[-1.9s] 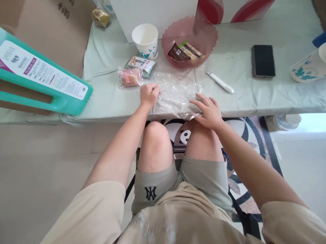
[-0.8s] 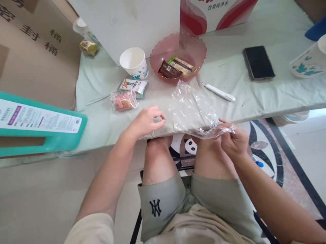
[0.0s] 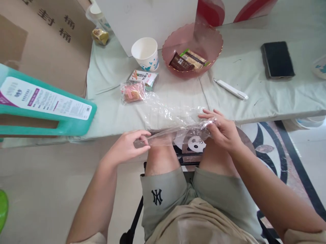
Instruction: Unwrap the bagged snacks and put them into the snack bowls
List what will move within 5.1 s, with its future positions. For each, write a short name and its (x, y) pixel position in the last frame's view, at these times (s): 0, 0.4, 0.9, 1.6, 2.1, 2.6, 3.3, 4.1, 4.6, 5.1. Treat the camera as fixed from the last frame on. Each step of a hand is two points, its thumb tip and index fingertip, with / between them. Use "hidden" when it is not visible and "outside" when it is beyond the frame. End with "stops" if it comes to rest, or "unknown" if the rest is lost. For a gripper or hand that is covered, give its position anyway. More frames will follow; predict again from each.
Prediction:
clear plastic wrap sheet: (174, 119) (180, 115) (188, 126) (195, 60) (185, 95) (184, 112) (183, 114) (186, 147) (188, 139) (189, 135)
left hand: (149, 143)/(151, 139) (155, 135)/(154, 140) (158, 127)/(152, 128) (147, 52)/(147, 67) (145, 90)/(146, 99) (157, 103)/(157, 105) (182, 131)/(187, 118) (176, 125)/(180, 124) (169, 120)/(172, 124) (177, 121)/(168, 108)
right hand: (207, 124)/(201, 125) (226, 125)/(222, 132) unknown

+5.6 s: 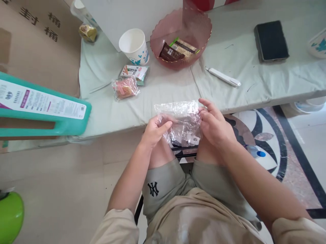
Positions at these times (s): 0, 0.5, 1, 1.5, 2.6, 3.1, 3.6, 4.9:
clear plastic wrap sheet: (179, 122) (191, 106) (179, 90) (161, 80) hidden hidden hidden hidden
clear plastic wrap sheet: hidden hidden hidden hidden hidden (124, 75) (127, 75) (167, 89)
white and mint-green snack packets: (134, 73) (134, 73) (134, 73) (134, 73) (134, 73) (134, 73) (135, 75) (172, 92)
left hand: (174, 123)/(173, 122) (175, 98)/(175, 98) (168, 89)/(171, 79) (156, 82)/(157, 75) (138, 67)/(139, 68) (159, 91)/(154, 95) (159, 102)/(158, 105) (166, 81)/(166, 77)
right hand: (196, 114)/(195, 102) (204, 101)/(204, 97) (199, 92)/(202, 87) (167, 87)/(170, 93) (127, 52)/(130, 49) (131, 72)/(129, 69) (137, 78)/(134, 68) (182, 104)/(186, 95)

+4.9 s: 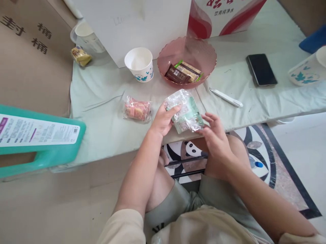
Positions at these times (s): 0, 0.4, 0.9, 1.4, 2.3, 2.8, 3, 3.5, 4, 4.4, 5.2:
clear plastic wrap sheet: (183, 112) (184, 107) (185, 105) (185, 105) (186, 107) (184, 109) (183, 109) (185, 114) (195, 110) (196, 112) (199, 124)
white and mint-green snack packets: (184, 112) (185, 109) (185, 107) (184, 108) (186, 109) (184, 112) (184, 112) (190, 116) (196, 111) stops
white utility knife: (226, 98) (226, 98) (226, 96) (200, 111) (200, 127) (224, 113) (232, 108) (238, 95) stops
left hand: (184, 105)/(179, 98) (185, 109)/(178, 95) (186, 113)/(173, 93) (187, 114)/(176, 98) (184, 114)/(177, 99) (177, 112)/(175, 103) (173, 109)/(171, 107) (169, 107)/(169, 102) (166, 108)/(164, 111) (172, 106)/(170, 107) (170, 111)/(163, 122)
right hand: (201, 127)/(200, 117) (197, 114)/(198, 115) (222, 103)/(225, 97) (206, 117)/(205, 125) (200, 131)/(205, 144) unknown

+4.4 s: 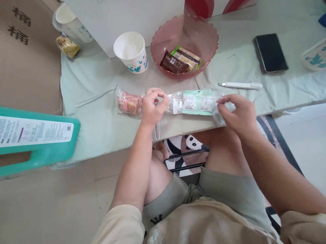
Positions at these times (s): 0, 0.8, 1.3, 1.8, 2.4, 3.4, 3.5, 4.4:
clear plastic wrap sheet: (194, 105) (196, 118) (200, 117) (192, 113) (189, 118) (193, 111) (191, 110) (185, 111)
white and mint-green snack packets: (194, 102) (194, 102) (194, 102) (188, 107) (198, 102) (193, 35) stops
left hand: (167, 99)/(166, 101) (165, 105)/(158, 117) (171, 107)/(165, 98) (176, 105)/(167, 110) (174, 115)/(182, 104) (169, 110)/(173, 106) (170, 110)/(173, 105) (159, 100)/(159, 106)
right hand: (220, 106)/(219, 99) (222, 122)/(214, 126) (217, 105)/(220, 76) (194, 119)/(186, 108) (197, 112)/(193, 96) (188, 16)/(195, 12) (195, 15)/(188, 16) (215, 133)/(214, 134)

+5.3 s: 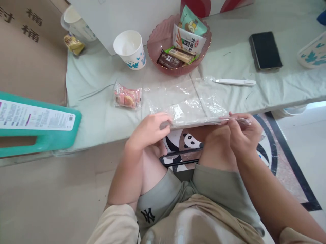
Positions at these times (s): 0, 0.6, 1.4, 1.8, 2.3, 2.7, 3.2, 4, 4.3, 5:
clear plastic wrap sheet: (191, 105) (184, 101) (179, 113) (179, 120) (174, 126) (171, 124) (167, 120) (172, 105) (173, 106) (172, 109)
left hand: (167, 127)/(172, 129) (149, 87)/(149, 91) (153, 91)/(150, 94) (155, 96)/(153, 100) (163, 106)/(161, 107) (165, 104)/(164, 106) (168, 109)/(167, 112) (158, 95)/(152, 90) (164, 98)/(165, 94) (171, 105)/(172, 97)
right hand: (228, 118)/(226, 121) (225, 108)/(227, 97) (219, 107)/(225, 87) (215, 137)/(208, 134) (197, 155)/(191, 148) (189, 157)/(185, 145) (176, 124)/(178, 108) (185, 97)/(186, 100) (187, 96)/(188, 100) (182, 104)/(183, 104)

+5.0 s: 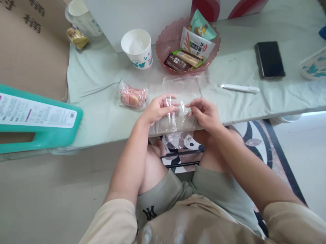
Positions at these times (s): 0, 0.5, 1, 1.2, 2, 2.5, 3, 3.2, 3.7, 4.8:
clear plastic wrap sheet: (178, 112) (182, 113) (183, 112) (180, 109) (185, 105) (182, 102) (194, 96) (189, 94) (195, 91) hidden
left hand: (178, 107)/(178, 99) (171, 104)/(172, 107) (171, 102)/(170, 95) (169, 96)/(162, 84) (173, 101)/(174, 99) (169, 104)/(169, 92) (197, 103)/(191, 92) (190, 93)/(189, 90) (175, 87)/(174, 89) (151, 79)/(153, 87)
right hand: (189, 107)/(189, 107) (196, 102)/(193, 105) (216, 96)/(203, 88) (192, 106)/(197, 90) (199, 101)/(202, 99) (192, 105)/(196, 97) (192, 103)/(197, 107) (190, 101)/(189, 99) (188, 95)/(192, 94) (117, 30)/(127, 38)

